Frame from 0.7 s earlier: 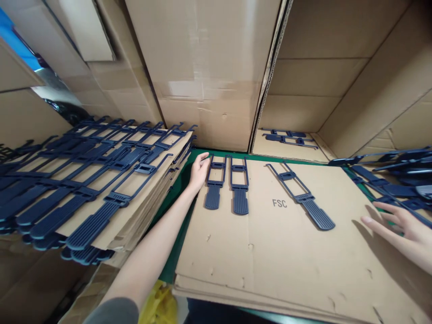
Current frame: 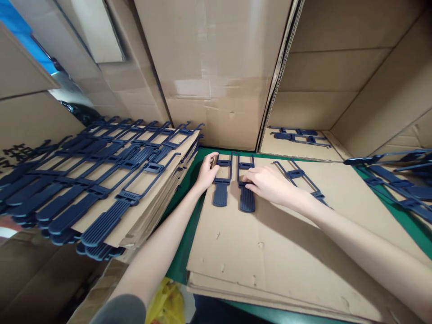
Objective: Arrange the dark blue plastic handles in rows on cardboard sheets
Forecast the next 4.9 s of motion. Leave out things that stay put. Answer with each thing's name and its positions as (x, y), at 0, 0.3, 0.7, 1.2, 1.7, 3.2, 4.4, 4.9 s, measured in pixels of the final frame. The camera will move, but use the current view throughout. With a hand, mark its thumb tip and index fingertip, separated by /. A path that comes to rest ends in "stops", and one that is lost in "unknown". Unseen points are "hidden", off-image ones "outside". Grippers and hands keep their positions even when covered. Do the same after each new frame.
dark blue plastic handle: (246, 184) (249, 186) (244, 192) (224, 261) (220, 247) (208, 230) (208, 232) (210, 235)
dark blue plastic handle: (315, 193) (315, 193) (315, 193) (315, 193) (315, 193) (272, 185) (251, 184) (250, 184)
left hand: (217, 168)/(219, 154) (217, 167)/(223, 159) (218, 166)/(223, 159) (218, 167)/(224, 159) (219, 163)/(223, 160) (242, 190)/(240, 171) (233, 181)/(235, 169) (237, 184)/(239, 171)
right hand: (247, 184)/(247, 184) (254, 220)/(241, 192) (246, 233)/(235, 201) (226, 308)/(204, 284) outside/(205, 252) (276, 171)/(274, 176) (248, 188)/(250, 183) (246, 188)/(245, 183)

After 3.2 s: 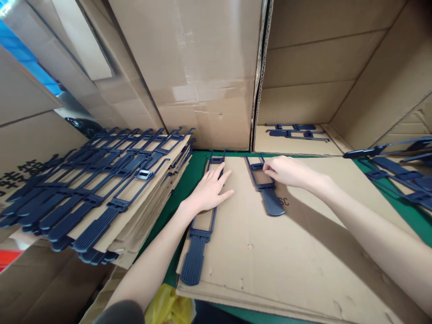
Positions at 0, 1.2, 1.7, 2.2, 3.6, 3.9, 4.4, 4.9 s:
dark blue plastic handle: (200, 233) (201, 236) (202, 239) (201, 238) (203, 246) (204, 241) (202, 238) (200, 238)
dark blue plastic handle: (265, 185) (242, 185) stops
left hand: (234, 192)/(233, 172) (225, 183)/(228, 171) (229, 186)/(231, 173) (228, 183)/(231, 172) (222, 188)/(222, 173) (221, 184)/(221, 169) (221, 182)/(223, 169) (230, 186)/(230, 168)
right hand: (268, 170)/(268, 176) (239, 190)/(243, 184) (237, 190)/(237, 184) (238, 187)/(238, 183) (222, 235)/(213, 235) (223, 228)/(213, 226) (223, 226)/(213, 218) (243, 186)/(240, 178)

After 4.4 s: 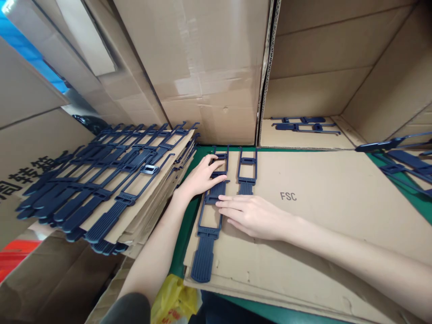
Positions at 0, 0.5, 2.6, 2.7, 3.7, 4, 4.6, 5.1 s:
dark blue plastic handle: hidden hidden outside outside (411, 205) (323, 208) (330, 229) (330, 231)
left hand: (226, 177)/(228, 163) (235, 180)/(235, 162) (237, 188)/(236, 168) (237, 188)/(236, 168) (239, 195)/(234, 163) (239, 200)/(235, 164) (236, 182)/(235, 164) (226, 168)/(232, 166)
right hand: (228, 220)/(218, 212) (248, 180)/(245, 172) (328, 170)/(318, 168) (341, 166)/(332, 163) (410, 190)/(406, 187) (324, 191)/(320, 187) (329, 203)/(320, 200) (306, 215)/(323, 224)

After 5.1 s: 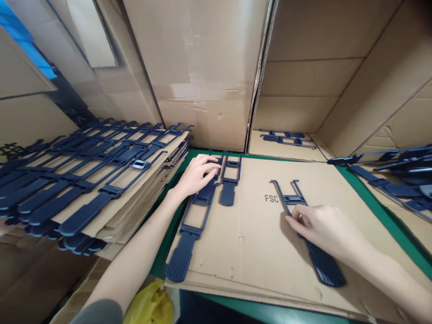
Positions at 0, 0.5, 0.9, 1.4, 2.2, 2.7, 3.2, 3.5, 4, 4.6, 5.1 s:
dark blue plastic handle: (306, 231) (300, 226) (300, 225) (246, 259) (221, 252) (220, 248) (221, 244) (221, 245) (221, 245) (220, 244) (219, 241)
left hand: (216, 170)/(222, 169) (222, 180)/(226, 182) (219, 180)/(226, 182) (210, 177)/(219, 184) (216, 180)/(219, 186) (216, 181)/(219, 186) (217, 177)/(220, 182) (223, 183)/(228, 176) stops
right hand: (287, 217)/(300, 226) (310, 202)/(312, 210) (284, 199)/(273, 191) (240, 217)/(232, 214) (229, 216)/(227, 213) (227, 213)/(224, 211) (229, 207)/(227, 196) (231, 205)/(230, 194) (231, 205)/(229, 194) (231, 206)/(228, 195) (329, 156)/(331, 156)

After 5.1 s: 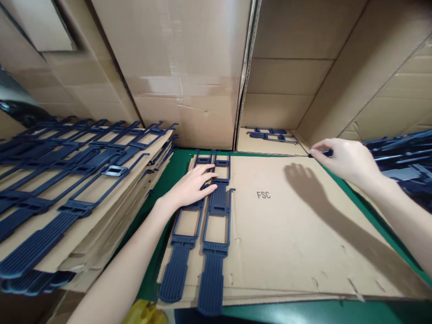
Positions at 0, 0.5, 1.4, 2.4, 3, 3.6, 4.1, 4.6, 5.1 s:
dark blue plastic handle: (354, 174) (359, 175) (337, 156) (277, 207) (248, 187) (244, 178) (242, 175) stops
right hand: (313, 151)/(314, 151) (359, 186)/(362, 184) (370, 158)/(371, 158) (274, 208)/(273, 209) (248, 189)/(245, 187) (244, 180)/(242, 180) (332, 175)/(325, 166) outside (416, 148)/(388, 128)

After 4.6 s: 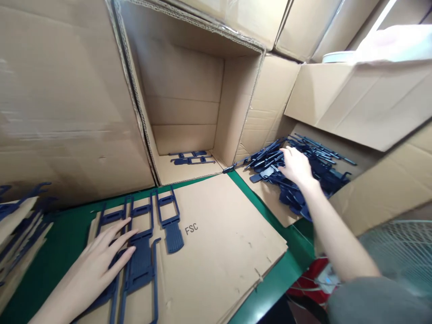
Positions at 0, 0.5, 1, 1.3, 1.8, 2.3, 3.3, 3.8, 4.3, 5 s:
bunch of dark blue plastic handles: (266, 154) (266, 154) (258, 158) (259, 159) (259, 155) (245, 137) (183, 169) (187, 173) stops
right hand: (280, 166)/(280, 151) (270, 161)/(258, 150) (270, 159)/(259, 154) (269, 162)/(258, 156) (265, 157)/(258, 150) (253, 144)/(244, 133) (193, 172)/(183, 163) (217, 173)/(214, 162) (206, 171)/(204, 165) (210, 185)/(210, 183)

